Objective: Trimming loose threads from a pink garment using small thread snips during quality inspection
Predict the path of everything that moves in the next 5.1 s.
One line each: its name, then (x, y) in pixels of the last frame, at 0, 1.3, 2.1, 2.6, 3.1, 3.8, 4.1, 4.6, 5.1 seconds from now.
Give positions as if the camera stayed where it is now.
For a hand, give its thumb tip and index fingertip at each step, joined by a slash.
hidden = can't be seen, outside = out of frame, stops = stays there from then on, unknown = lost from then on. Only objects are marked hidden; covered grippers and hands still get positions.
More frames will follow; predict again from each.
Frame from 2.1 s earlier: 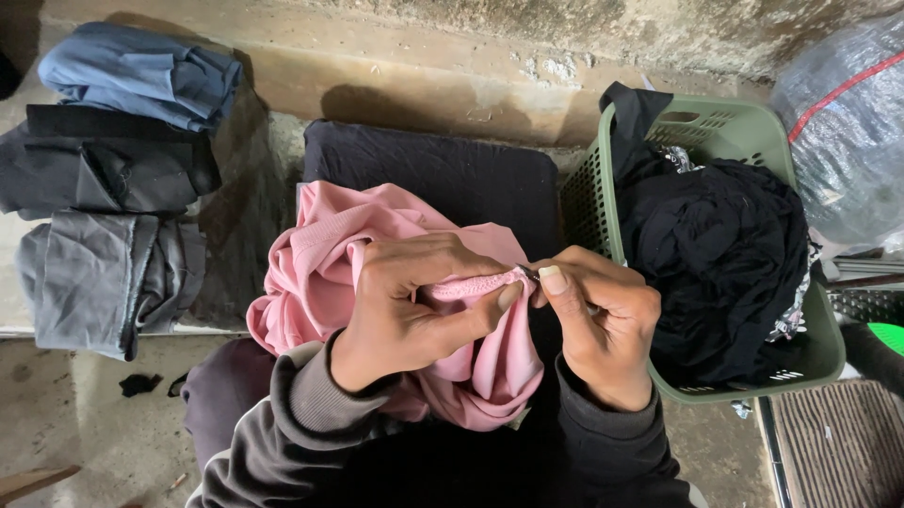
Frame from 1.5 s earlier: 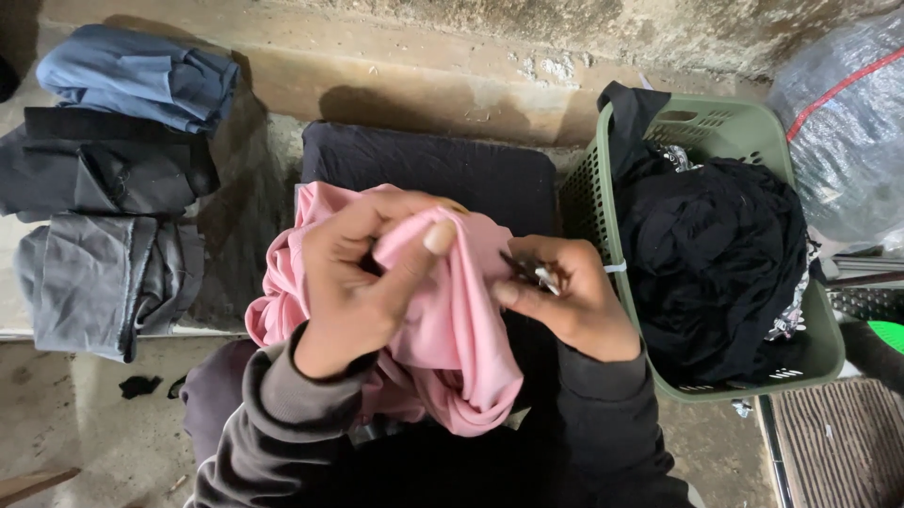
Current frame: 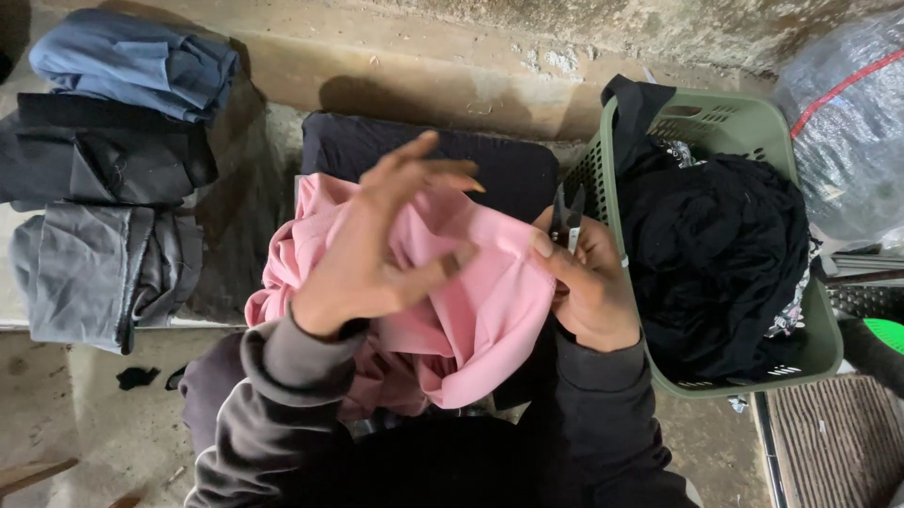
pink garment: (417, 303) (424, 285) (409, 288) (383, 268) (409, 269) (415, 306) (425, 314) (420, 286) (424, 298)
small thread snips: (568, 223) (577, 250) (534, 261) (525, 273) (604, 212) (553, 261) (571, 265) (694, 206) (622, 195)
left hand: (468, 252)/(473, 181) (382, 172)/(387, 169) (401, 189)/(426, 205) (223, 93)/(241, 167) (480, 327)/(471, 266) (482, 205)/(429, 264) (522, 197)/(477, 267) (387, 281)/(392, 256) (422, 268)/(420, 309)
right hand: (537, 238)/(540, 250) (534, 267)/(549, 277) (505, 283)/(541, 288) (495, 301)/(535, 303) (559, 224)/(551, 220) (487, 263)/(514, 271) (495, 250)/(534, 258) (622, 188)/(633, 188) (579, 184)/(586, 180)

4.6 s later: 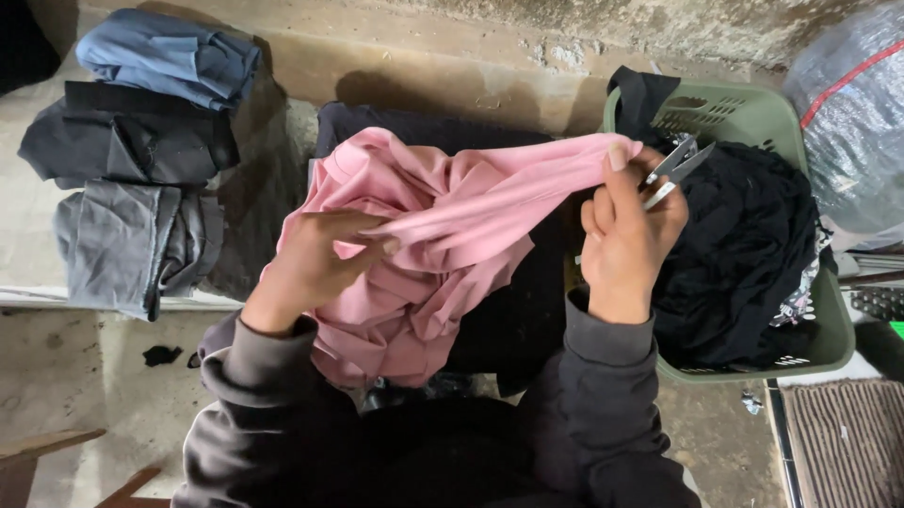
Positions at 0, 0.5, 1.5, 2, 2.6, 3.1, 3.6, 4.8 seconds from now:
pink garment: (417, 247) (418, 254) (402, 209) (396, 202) stops
small thread snips: (675, 169) (608, 162) (607, 263) (564, 260) (558, 251) (554, 242) (525, 251) (540, 252)
left hand: (387, 242)/(391, 219) (413, 217)/(411, 257) (504, 244)/(502, 217) (477, 247)/(490, 243) (481, 265)/(484, 259) (486, 254)/(484, 259) (482, 250)/(491, 244) (485, 249)/(491, 242)
right hand: (607, 154)/(618, 155) (568, 152)/(575, 149) (535, 245)/(550, 230) (495, 255)/(504, 246) (489, 247)/(483, 270) (501, 242)/(495, 254) (528, 250)/(504, 235) (486, 249)/(502, 230)

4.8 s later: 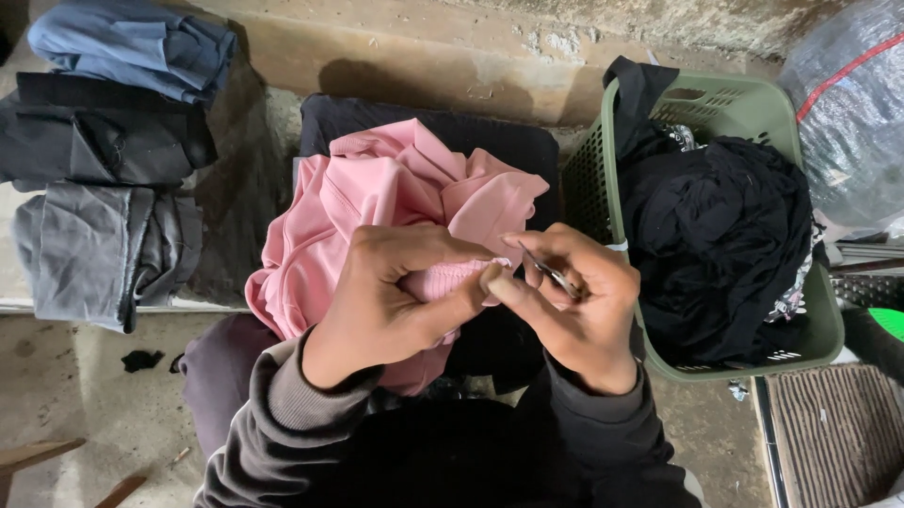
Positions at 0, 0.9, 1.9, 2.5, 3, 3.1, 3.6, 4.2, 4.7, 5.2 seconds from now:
small thread snips: (551, 274) (554, 249) (533, 276) (532, 272) (542, 255) (542, 255) (535, 275) (535, 277) (566, 262) (560, 272)
left hand: (495, 277)/(502, 269) (498, 272)/(506, 257) (501, 282)/(513, 269) (502, 282)/(511, 269) (501, 272)/(512, 249) (502, 276)/(508, 257) (501, 285)/(509, 280) (504, 287)/(509, 282) (501, 272)/(520, 247) (498, 289)/(513, 232)
right hand: (493, 270)/(510, 249) (567, 250)/(537, 283) (536, 263)/(552, 310) (533, 260)/(549, 311) (567, 253)/(518, 244) (554, 245)/(552, 300) (532, 261)/(550, 312) (526, 263)/(530, 298) (543, 265)/(532, 246) (506, 269)/(511, 258)

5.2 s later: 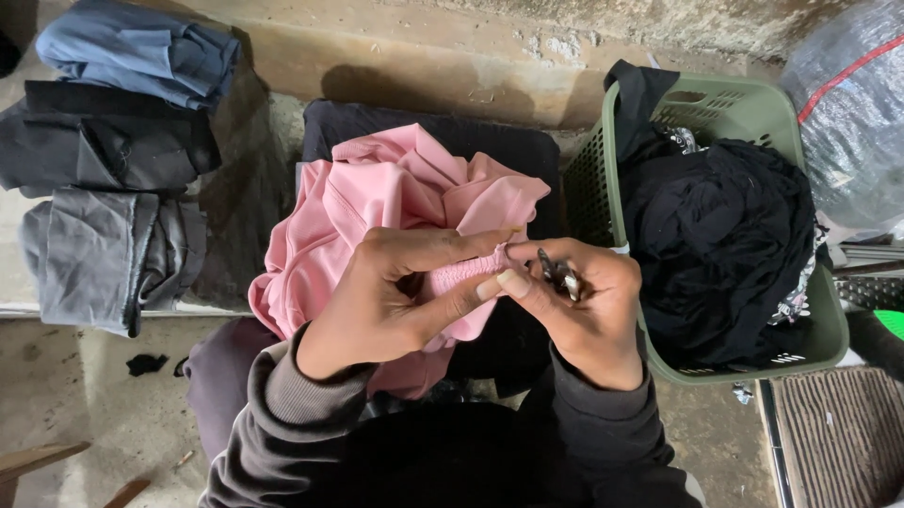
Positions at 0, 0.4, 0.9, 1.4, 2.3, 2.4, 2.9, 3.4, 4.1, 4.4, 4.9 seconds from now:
pink garment: (395, 223) (395, 223) (398, 223) (404, 250) (411, 274) (411, 275) (403, 279) (420, 286) (412, 285) (413, 287) (410, 305)
small thread snips: (561, 275) (567, 264) hidden (585, 255) hidden hidden hidden outside outside outside outside
left hand: (498, 293)/(514, 236) (492, 292)/(521, 247) (493, 292)/(503, 237) (456, 287)/(467, 213) (368, 293)/(414, 238) (379, 293)/(408, 230) (433, 316)/(436, 298) (326, 312)/(312, 294) (424, 385)/(443, 369) (470, 370)/(471, 362) (521, 394)/(530, 377)
right hand: (507, 272)/(512, 261) (520, 251)/(518, 263) (550, 240)/(551, 263) (517, 264)/(524, 245) (548, 253)/(571, 245) (540, 250)/(564, 244) (503, 231)/(505, 230) (535, 298)/(543, 307) (541, 327)/(549, 335) (534, 378)/(541, 351) (502, 373)/(505, 351)

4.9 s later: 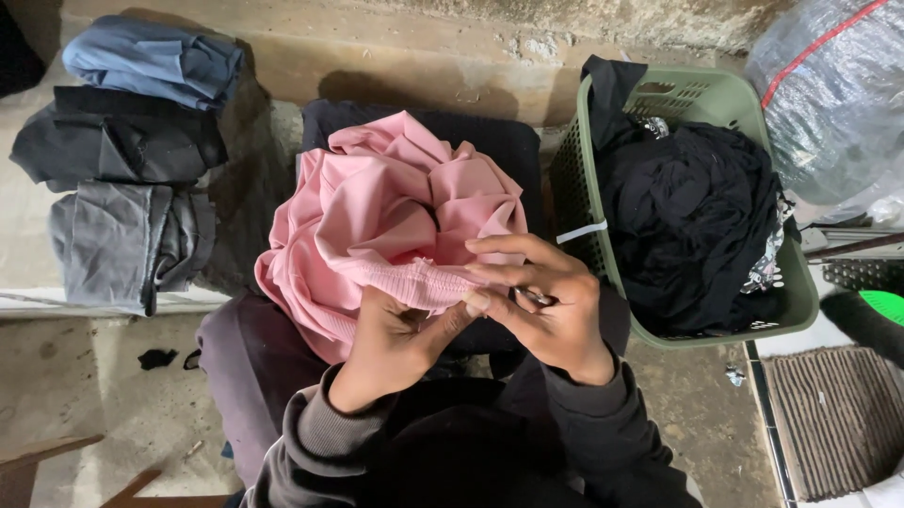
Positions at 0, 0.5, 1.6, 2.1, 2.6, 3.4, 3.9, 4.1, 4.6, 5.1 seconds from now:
pink garment: (388, 233) (384, 231) (389, 231) (382, 230) (379, 241) (400, 228) (384, 256) (382, 258) (388, 258) (398, 250)
small thread snips: (537, 296) (538, 286) (515, 298) (491, 331) stops
left hand: (483, 304)/(490, 288) (476, 304)/(484, 285) (392, 260)/(399, 274) (368, 292)/(371, 302) (386, 359)/(397, 298) (258, 196)/(250, 195) (420, 229)/(370, 189) (470, 214)/(423, 170) (426, 203)/(414, 203) (416, 203)/(405, 199)
right hand: (469, 292)/(469, 270) (495, 263)/(497, 271) (517, 280)/(517, 290) (526, 254)/(530, 260) (412, 262)/(395, 232) (539, 91)/(533, 57) (410, 133)/(390, 112) (425, 153)/(410, 110) (473, 210)/(435, 146) (464, 128)/(449, 142)

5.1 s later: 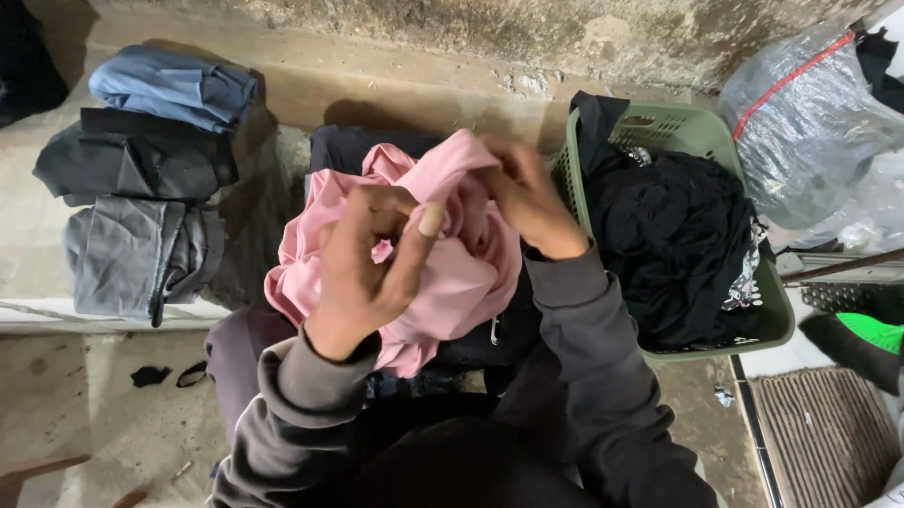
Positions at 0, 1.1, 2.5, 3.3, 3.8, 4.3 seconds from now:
pink garment: (410, 257) (413, 243) (404, 172) (429, 223) (428, 246) (428, 238)
left hand: (430, 212)/(421, 209) (310, 125)/(322, 149) (192, 37)/(185, 57) (402, 99)/(399, 93) (429, 117)/(437, 111) (382, 120)/(383, 122)
right hand: (468, 152)/(455, 164) (442, 203)/(436, 208) outside (500, 61)/(503, 54) (468, 170)/(444, 142) (507, 132)/(504, 132)

